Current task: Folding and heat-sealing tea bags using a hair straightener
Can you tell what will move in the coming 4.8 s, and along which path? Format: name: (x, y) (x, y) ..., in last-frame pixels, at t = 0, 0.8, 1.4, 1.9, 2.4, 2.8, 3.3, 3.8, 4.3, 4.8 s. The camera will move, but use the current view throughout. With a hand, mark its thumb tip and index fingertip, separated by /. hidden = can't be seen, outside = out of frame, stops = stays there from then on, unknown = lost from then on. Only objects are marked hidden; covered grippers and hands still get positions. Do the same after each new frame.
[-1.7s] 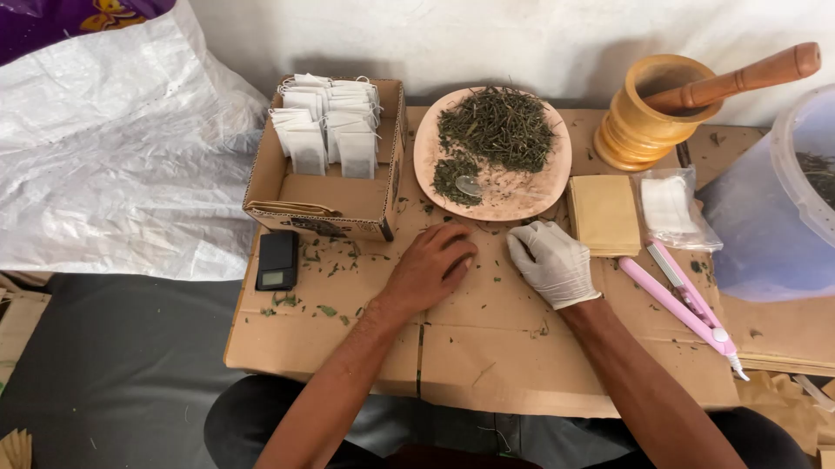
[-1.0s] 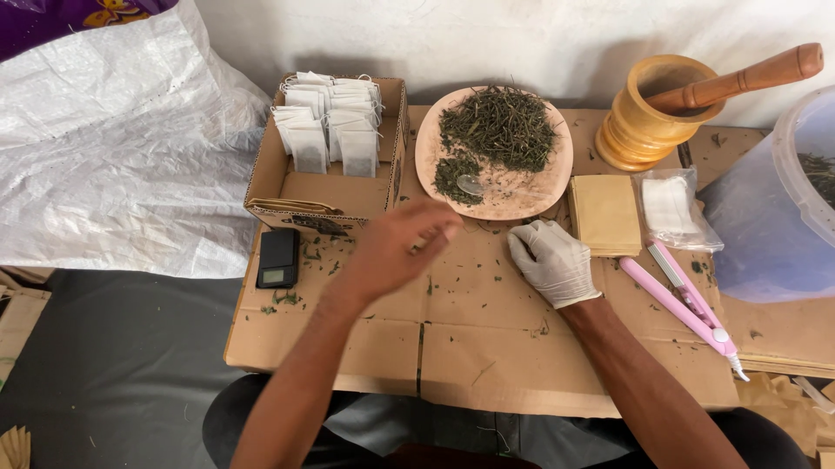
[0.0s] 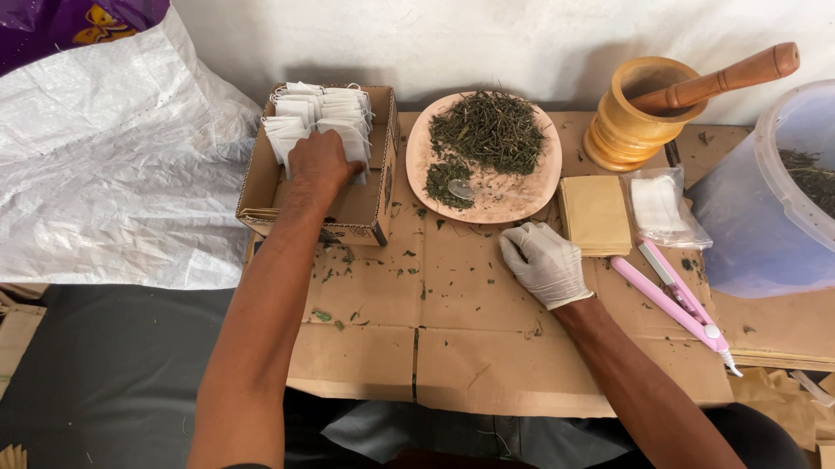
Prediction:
white tea bag: (352, 149) (320, 142) (402, 195) (470, 246) (463, 228) (470, 224) (536, 258) (526, 260) (513, 257) (501, 253)
pink hair straightener: (668, 298) (668, 298) (668, 298) (668, 298) (668, 298) (669, 296) (742, 302) (601, 252) (678, 238) (654, 253)
left hand: (363, 164)/(335, 152) (317, 142)/(317, 124) (396, 194)/(387, 149) (465, 244)/(457, 185) (445, 233)/(431, 179) (462, 227)/(450, 175) (517, 257)/(513, 203) (512, 261)/(510, 215) (500, 258)/(494, 217) (494, 256)/(486, 214)
right hand: (503, 236)/(506, 240) (502, 237)/(504, 240) (505, 236)/(507, 232) (482, 209)/(475, 199) (669, 278)/(693, 268) (652, 306)/(680, 271) (724, 323)/(710, 272) (595, 276)/(592, 230) (694, 250)/(661, 199) (650, 267)/(648, 223)

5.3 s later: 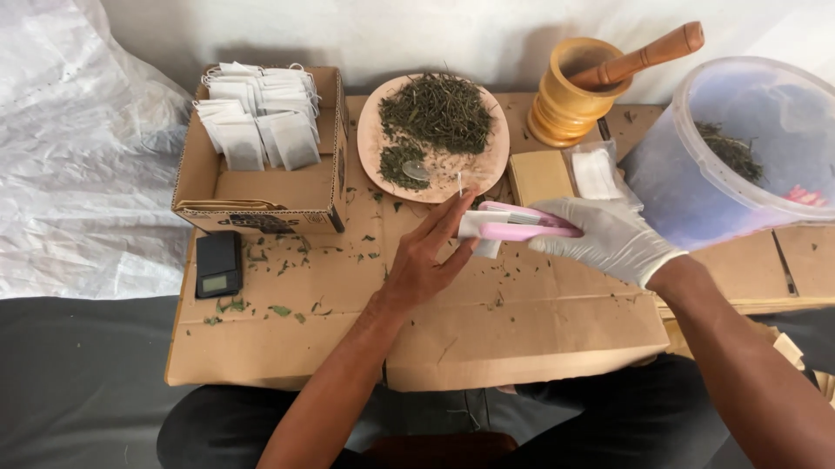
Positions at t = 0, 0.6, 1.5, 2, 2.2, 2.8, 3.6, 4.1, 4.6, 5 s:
white tea bag: (483, 233) (487, 238) (472, 235) (470, 236) (465, 234) stops
pink hair straightener: (535, 225) (519, 228) (503, 225) stops
left hand: (474, 236)/(473, 193) (479, 237)/(477, 192) (466, 233)/(464, 187) (465, 235)/(415, 165) (469, 240)/(455, 187) (462, 242)/(464, 236) stops
right hand: (527, 250)/(530, 207) (504, 242)/(505, 215) (499, 240)/(496, 212) (496, 241)/(491, 213) (496, 237)/(492, 211) (495, 233)/(494, 212) (490, 238)/(493, 218) (489, 238)/(488, 221) stops

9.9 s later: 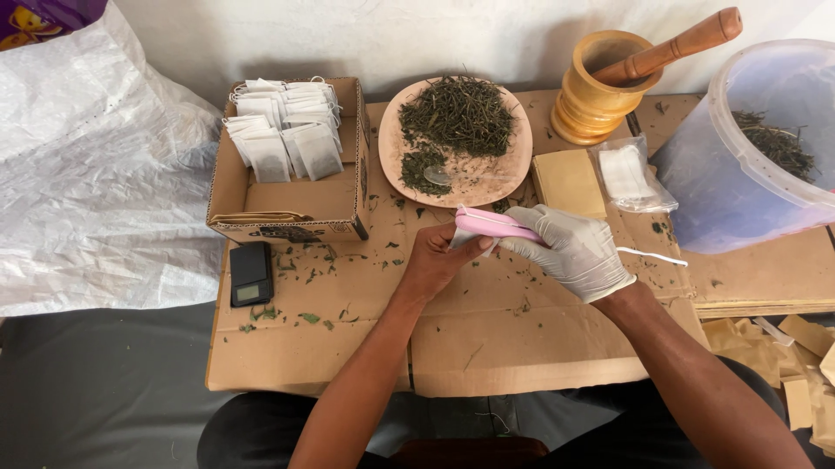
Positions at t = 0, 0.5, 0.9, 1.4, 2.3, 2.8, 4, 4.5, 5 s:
white tea bag: (472, 238) (473, 239) (477, 241) (474, 242) (446, 216) stops
pink hair straightener: (513, 228) (513, 229) (516, 232) (514, 234) (549, 239) (540, 257) (546, 260) stops
brown paper sachet: (569, 182) (569, 182) (569, 182) (569, 182) (569, 182) (569, 182) (569, 182) (574, 186) (625, 147)
left hand: (497, 242)/(496, 234) (493, 242)/(494, 233) (495, 243)/(496, 235) (497, 243)/(499, 231) (463, 217)/(466, 212) (463, 216)/(463, 209) (456, 214)/(458, 208) stops
right hand: (504, 239)/(508, 215) (505, 239)/(509, 215) (509, 239)/(512, 218) (510, 241)/(513, 219) (540, 256)/(542, 217) (524, 275)/(525, 238) (573, 236)/(567, 196) (599, 223)/(591, 209) (658, 150)/(639, 145)

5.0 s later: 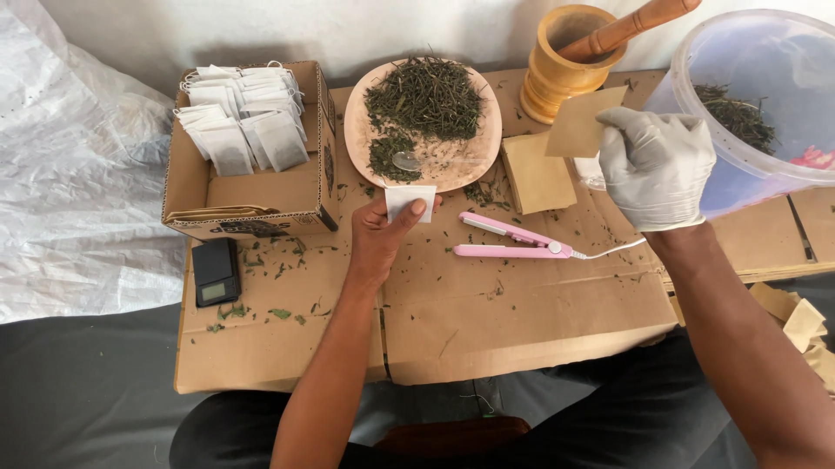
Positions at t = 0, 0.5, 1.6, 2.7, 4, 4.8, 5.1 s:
white tea bag: (410, 203) (437, 230) (430, 232) hidden (466, 269) (479, 261) (479, 256)
brown paper sachet: (584, 124) (481, 209) (445, 263) (430, 232) (453, 241) (462, 220) (455, 217)
left hand: (423, 206)/(429, 197) (457, 243)/(459, 233) (450, 247)/(454, 235) (433, 221)/(432, 234) (444, 206)/(438, 219) (460, 222)/(449, 219) (468, 235)/(455, 208)
right hand: (621, 126)/(603, 121) (518, 192)/(501, 194) (448, 225)/(427, 201) (477, 203)/(482, 196) (446, 223)/(444, 228) (467, 222)/(478, 215) (463, 221)/(466, 198)

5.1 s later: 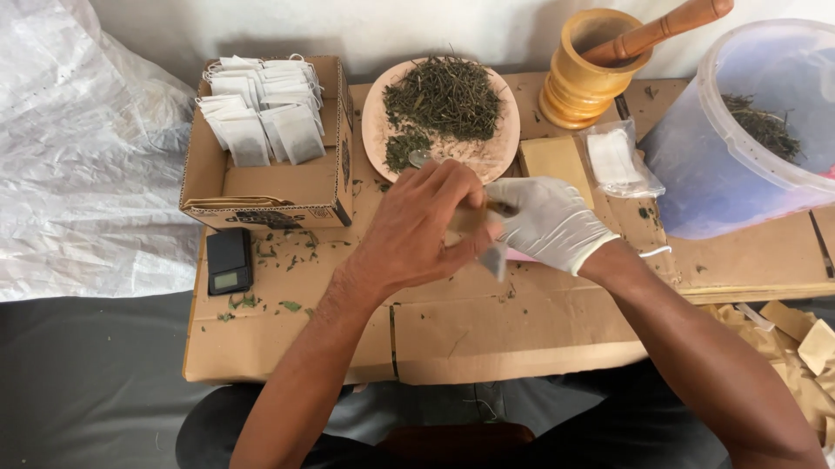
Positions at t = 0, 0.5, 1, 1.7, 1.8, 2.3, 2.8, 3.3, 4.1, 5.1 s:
white tea bag: (494, 259) (527, 257) (512, 259) (563, 179) (561, 184) (519, 201) (509, 195) (502, 192) (494, 198) (538, 176)
brown paper sachet: (476, 216) (480, 226) (489, 224) (480, 222) (483, 222) (488, 226) (484, 225) (477, 220) (473, 214) (482, 198)
left hand: (488, 236)/(476, 208) (471, 254)/(504, 179) (487, 247)/(497, 189) (506, 249)/(472, 187) (511, 251)/(474, 188) (519, 261)/(480, 189) (519, 259)/(471, 187) (514, 248)/(462, 182) (506, 234)/(461, 175) (426, 207)/(451, 174)
right hand: (479, 223)/(483, 201) (499, 239)/(511, 241) (503, 220)/(487, 208) (572, 167)/(582, 159) (569, 172)/(575, 167) (521, 198)/(519, 181) (505, 191)/(512, 173) (514, 184)/(512, 174) (492, 198)/(506, 188) (507, 196)/(502, 192)

